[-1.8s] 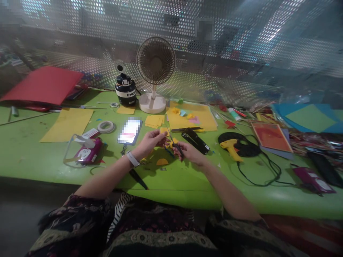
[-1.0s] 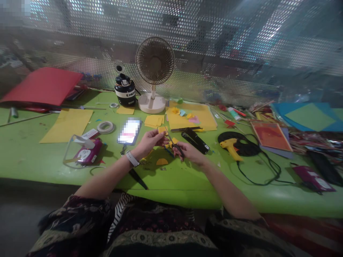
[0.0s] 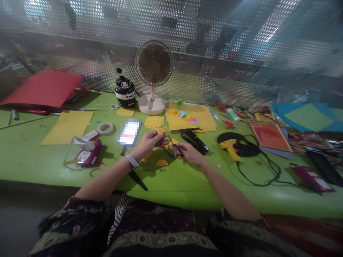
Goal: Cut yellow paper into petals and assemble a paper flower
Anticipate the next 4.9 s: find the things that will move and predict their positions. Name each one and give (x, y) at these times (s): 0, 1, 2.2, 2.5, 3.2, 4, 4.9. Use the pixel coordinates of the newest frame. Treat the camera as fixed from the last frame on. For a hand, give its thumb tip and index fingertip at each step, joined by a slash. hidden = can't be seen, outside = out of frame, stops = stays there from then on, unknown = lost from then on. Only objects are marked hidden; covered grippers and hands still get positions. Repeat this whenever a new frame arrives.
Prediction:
black scissors: (174, 146) (174, 145) (176, 146) (178, 145) (200, 134) stops
small yellow paper petal: (162, 163) (162, 163) (162, 163) (162, 163) (162, 163) (162, 163) (161, 155)
left hand: (166, 133)/(164, 138) (166, 134)/(163, 138) (165, 133)/(163, 138) (163, 132)/(161, 137) (162, 135)/(163, 133) (161, 131)/(166, 130) (165, 136)/(163, 134)
right hand: (170, 148)/(174, 152) (170, 148)/(176, 152) (170, 148)/(176, 152) (173, 147)/(178, 150) (200, 136)/(202, 137) (170, 149)/(170, 147) (162, 155)/(166, 156)

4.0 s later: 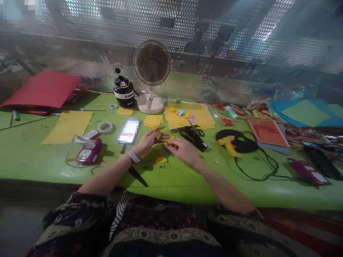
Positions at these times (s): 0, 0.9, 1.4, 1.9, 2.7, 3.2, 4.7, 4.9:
black stapler: (193, 138) (193, 138) (193, 138) (193, 138) (193, 138) (193, 138) (189, 135) (185, 137)
folded yellow paper petals: (157, 131) (158, 133) (167, 139) (168, 140) (170, 140) (170, 141) (163, 136) (162, 132)
small yellow paper petal: (161, 160) (161, 152) (171, 142) hidden hidden hidden hidden hidden
left hand: (160, 129)/(165, 128) (164, 133)/(163, 132) (170, 142)/(170, 140) (169, 136)/(167, 138) (168, 142)/(168, 142) (168, 142)/(167, 143) (162, 135)/(158, 138) (160, 132)/(155, 134)
right hand: (169, 146)/(169, 145) (161, 152)/(166, 154) (171, 140)/(174, 142) (171, 140)/(173, 146) (172, 140)/(175, 144) (170, 142)/(175, 146) (190, 138)/(190, 132) (185, 142)/(183, 135)

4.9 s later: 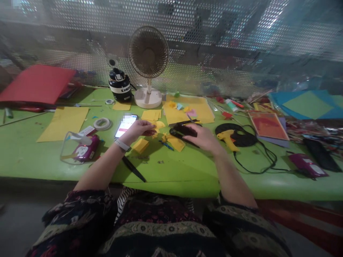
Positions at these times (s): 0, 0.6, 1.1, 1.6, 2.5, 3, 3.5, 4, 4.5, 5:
black stapler: (183, 131) (171, 145) (171, 145) (171, 145) (169, 146) stops
folded yellow paper petals: (159, 127) (159, 132) (158, 138) (160, 141) hidden hidden hidden hidden hidden hidden
left hand: (157, 127)/(153, 129) (157, 131)/(153, 133) (161, 141)/(157, 142) (162, 146)/(160, 146) (162, 145)/(160, 144) stops
right hand: (183, 137)/(182, 129) (174, 149)/(170, 142) (174, 149)/(170, 142) (167, 146)/(171, 143) (151, 127)/(155, 122) (149, 128)/(155, 122) (149, 128)/(154, 122) (149, 128)/(153, 125) (149, 129)/(153, 126) (148, 128)/(153, 129)

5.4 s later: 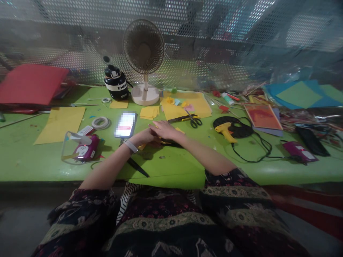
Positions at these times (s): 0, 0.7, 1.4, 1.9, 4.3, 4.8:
black stapler: (170, 142) (170, 142) (170, 142) (170, 142) hidden (178, 141)
left hand: (162, 141)/(162, 139) (161, 141)/(161, 139) (160, 141)/(161, 139) (160, 141)/(161, 139) (179, 130)/(179, 132) (158, 131)/(158, 130)

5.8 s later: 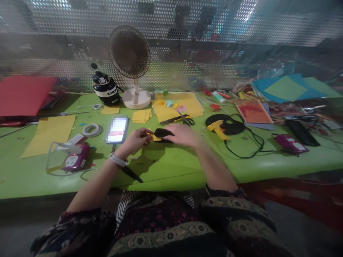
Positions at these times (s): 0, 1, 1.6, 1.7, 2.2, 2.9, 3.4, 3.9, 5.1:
black stapler: (165, 135) (193, 110) stops
folded yellow paper petals: (154, 136) (152, 127) (151, 128) (151, 129) (152, 133) (152, 134) (151, 135) (155, 130) (155, 130)
left hand: (154, 138)/(153, 135) (151, 130)/(149, 126) (148, 128)/(146, 129) (149, 128)/(147, 129) (152, 132)/(150, 130) (154, 137)/(152, 132) (155, 140)/(152, 132) (151, 133)/(151, 127) (150, 131)/(149, 128)

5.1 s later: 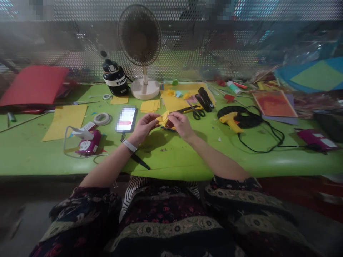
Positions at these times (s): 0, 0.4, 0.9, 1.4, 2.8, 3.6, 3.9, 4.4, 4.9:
left hand: (158, 120)/(158, 117) (158, 121)/(158, 117) (161, 121)/(160, 115) (159, 121)/(159, 112) (151, 113)/(156, 110) (159, 121)/(161, 116) (159, 122)/(161, 117) (160, 121)/(160, 119) (158, 119)/(158, 118)
right hand: (166, 115)/(166, 120) (166, 115)/(166, 121) (166, 118)/(167, 110) (166, 119)/(164, 116) (161, 125)/(156, 115) (165, 119)/(162, 117) (163, 119)/(164, 118) (163, 119)/(164, 119) (173, 109)/(169, 107)

